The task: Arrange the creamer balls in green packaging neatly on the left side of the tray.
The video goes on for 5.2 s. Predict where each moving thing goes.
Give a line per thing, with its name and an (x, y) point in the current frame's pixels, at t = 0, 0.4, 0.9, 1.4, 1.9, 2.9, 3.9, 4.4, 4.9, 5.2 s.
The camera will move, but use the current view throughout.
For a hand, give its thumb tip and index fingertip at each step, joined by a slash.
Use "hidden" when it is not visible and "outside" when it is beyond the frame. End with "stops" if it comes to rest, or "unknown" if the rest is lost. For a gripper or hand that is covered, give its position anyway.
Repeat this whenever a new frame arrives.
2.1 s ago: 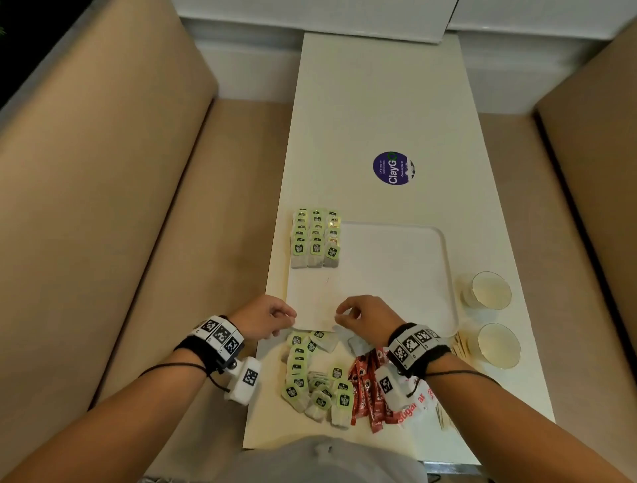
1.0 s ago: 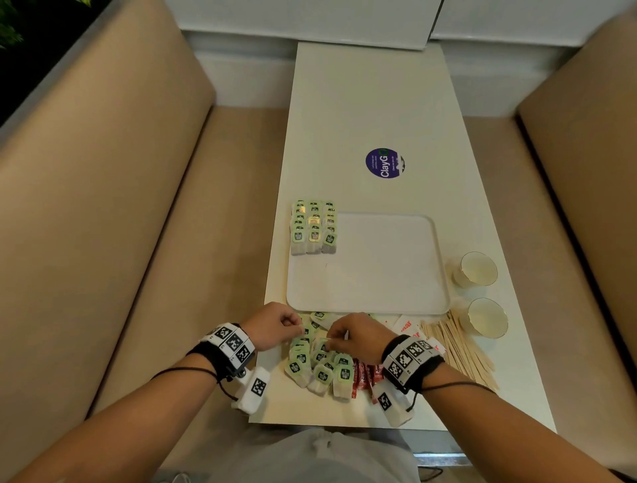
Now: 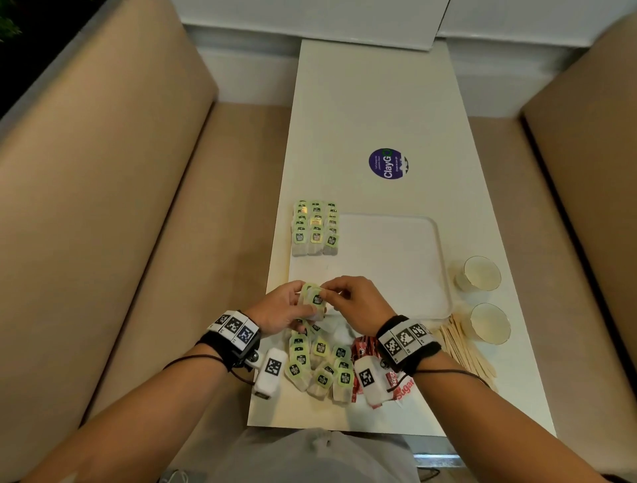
green creamer packet: (317, 301) (315, 297) (313, 285) (310, 275) (301, 251) (300, 246) stops
green creamer packet: (306, 293) (296, 288) (291, 279) (289, 270) (278, 261) (281, 258) (305, 261) (316, 248) (314, 242) (315, 241)
green creamer packet: hidden (297, 290) (292, 282) (287, 277) (278, 265) (279, 266) (286, 264) (284, 256) (290, 250) (290, 248)
left hand: (318, 311)/(318, 297) (314, 308)/(313, 290) (310, 291)/(308, 282) (304, 278)/(302, 279) (292, 272)/(292, 268) (289, 278)/(299, 259) (301, 262)/(298, 259) (297, 263)/(297, 262) (294, 260)/(298, 258) (294, 257)/(297, 257)
right hand: (322, 290)/(318, 293) (318, 302)/(316, 312) (313, 295)/(314, 305) (314, 284)/(316, 293) (306, 258)/(307, 274) (301, 253)/(303, 269) (307, 258)/(312, 267) (319, 258)/(322, 272) (317, 254)/(322, 270) (315, 252)/(324, 270)

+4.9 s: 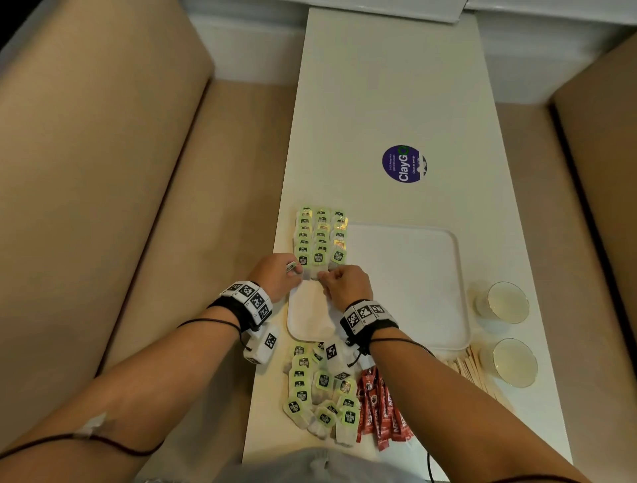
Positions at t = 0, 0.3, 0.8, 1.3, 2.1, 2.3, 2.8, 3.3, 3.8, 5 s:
green creamer packet: (292, 267) (291, 265) (306, 276) (325, 278) (344, 255) (339, 264) stops
left hand: (295, 278)/(300, 276) (296, 275)/(299, 275) (316, 295)/(321, 265) (320, 283)/(318, 279) (307, 268)/(314, 259) (308, 273)/(317, 253) (309, 273)/(317, 249) (299, 276)/(305, 255) (306, 316)/(316, 297) (305, 368)/(287, 364)
right hand: (321, 273)/(327, 292) (319, 271)/(329, 291) (313, 275)/(311, 264) (330, 276)/(329, 278) (351, 266)/(353, 280) (347, 276)/(352, 292) (344, 275)/(341, 288) (334, 272)/(347, 261) (351, 304)/(349, 296) (367, 358)/(381, 361)

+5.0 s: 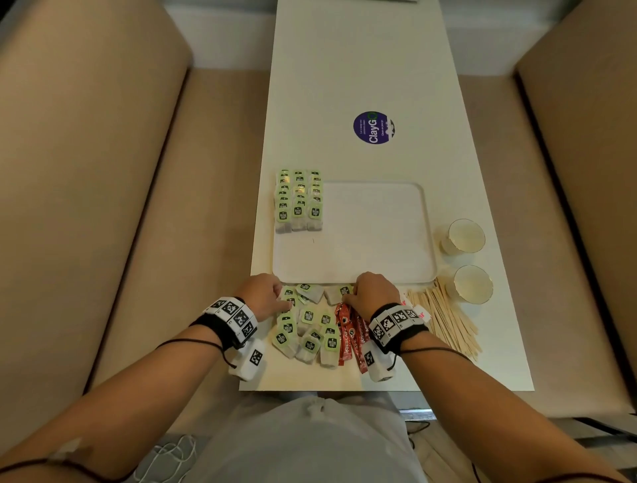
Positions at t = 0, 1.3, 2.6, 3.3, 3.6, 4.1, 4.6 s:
green creamer packet: (340, 293) (307, 268) (287, 225) (284, 221) stops
green creamer packet: hidden (294, 261) (262, 241) (271, 238) (276, 238) (283, 236) (291, 222)
green creamer packet: (289, 295) (294, 251) (255, 231) (255, 231) (261, 231) (265, 227) (271, 220)
left hand: (291, 306)/(273, 301) (298, 256)/(301, 255) (268, 250)/(265, 231) (268, 244)/(266, 230) (275, 247)/(276, 234) (279, 231)/(280, 229) (277, 224)/(281, 223)
right hand: (346, 294)/(359, 296) (312, 262)/(318, 268) (296, 236)/(295, 249) (288, 232)/(295, 244) (283, 235)/(286, 247) (286, 240)/(290, 248) (294, 234)/(300, 246)

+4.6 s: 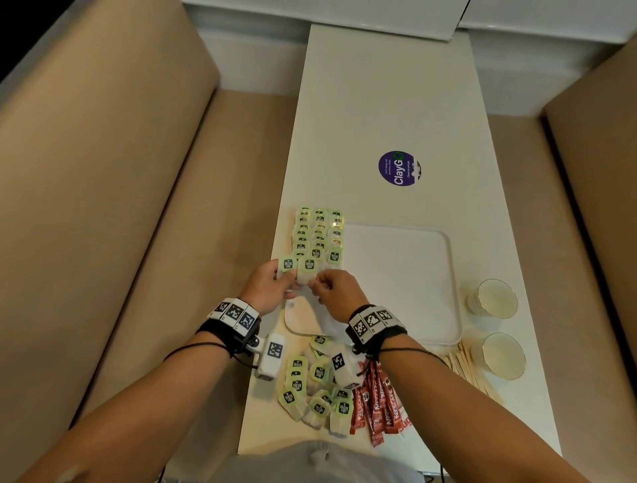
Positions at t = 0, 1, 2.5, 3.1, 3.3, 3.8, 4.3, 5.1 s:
green creamer packet: (288, 265) (293, 275) (334, 265) stops
left hand: (294, 270)/(299, 270) (291, 279)/(301, 280) (312, 276)/(317, 252) (296, 282)/(295, 264) (305, 291)/(299, 274) (307, 342)/(294, 348) (314, 360)/(299, 351) (305, 348)/(305, 349)
right hand: (310, 281)/(316, 295) (324, 284)/(325, 297) (338, 279)/(343, 288) (336, 282)/(350, 288) (336, 288)/(350, 292) (332, 342)/(329, 344) (334, 353)/(341, 349) (333, 349)/(348, 354)

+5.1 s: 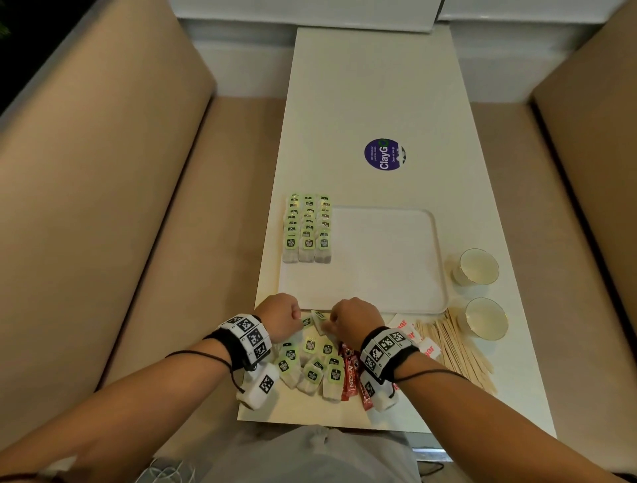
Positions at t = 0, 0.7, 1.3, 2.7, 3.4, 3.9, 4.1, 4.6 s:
green creamer packet: (322, 321) (328, 307) (309, 297) (289, 274) (291, 254) stops
green creamer packet: (306, 323) (303, 306) (295, 299) (270, 279) (262, 264) (268, 266) (272, 265) (292, 261)
left hand: (298, 320)/(297, 321) (298, 303)/(299, 295) (308, 305)/(310, 297) (281, 281)/(282, 279) (258, 269)/(269, 266) (268, 271)/(270, 264) (269, 269)/(270, 261) (285, 269)/(282, 258)
right hand: (324, 321)/(339, 326) (330, 312)/(336, 319) (317, 295)/(317, 306) (292, 287)/(297, 299) (299, 271)/(297, 285) (297, 266)/(298, 284) (293, 271)/(299, 289) (295, 271)/(301, 286)

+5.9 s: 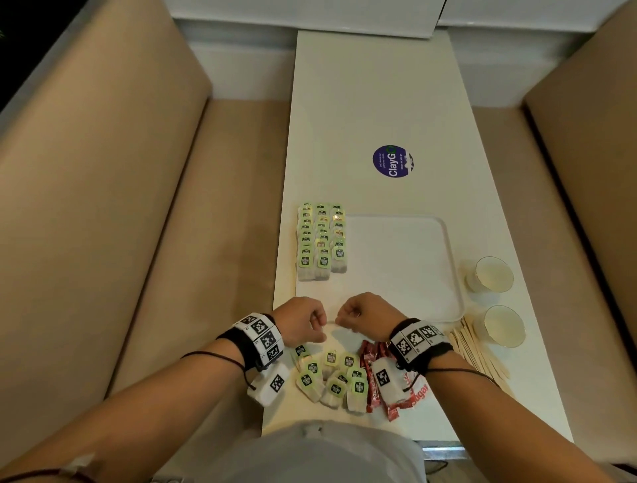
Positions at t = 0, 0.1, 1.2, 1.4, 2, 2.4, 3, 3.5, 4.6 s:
green creamer packet: (329, 359) (329, 359) (350, 362) (347, 359) (343, 324) (332, 317) (314, 318) (323, 323) (314, 281)
green creamer packet: hidden hidden hidden hidden (345, 351) (345, 351) (343, 349) (344, 325) (340, 266)
left hand: (324, 338)/(322, 326) (327, 349)/(324, 337) (342, 374)/(330, 372) (347, 364)/(340, 362) (344, 326)/(344, 328) (341, 331)/(334, 319) (319, 326)/(328, 331) (340, 332)/(332, 337) (317, 294)/(324, 291)
right hand: (337, 319)/(343, 323) (340, 332)/(345, 333) (360, 377)/(368, 378) (366, 366)/(371, 365) (360, 327)/(359, 330) (347, 323)/(352, 319) (341, 354)/(347, 338) (346, 323)/(347, 328) (343, 273)/(349, 285)

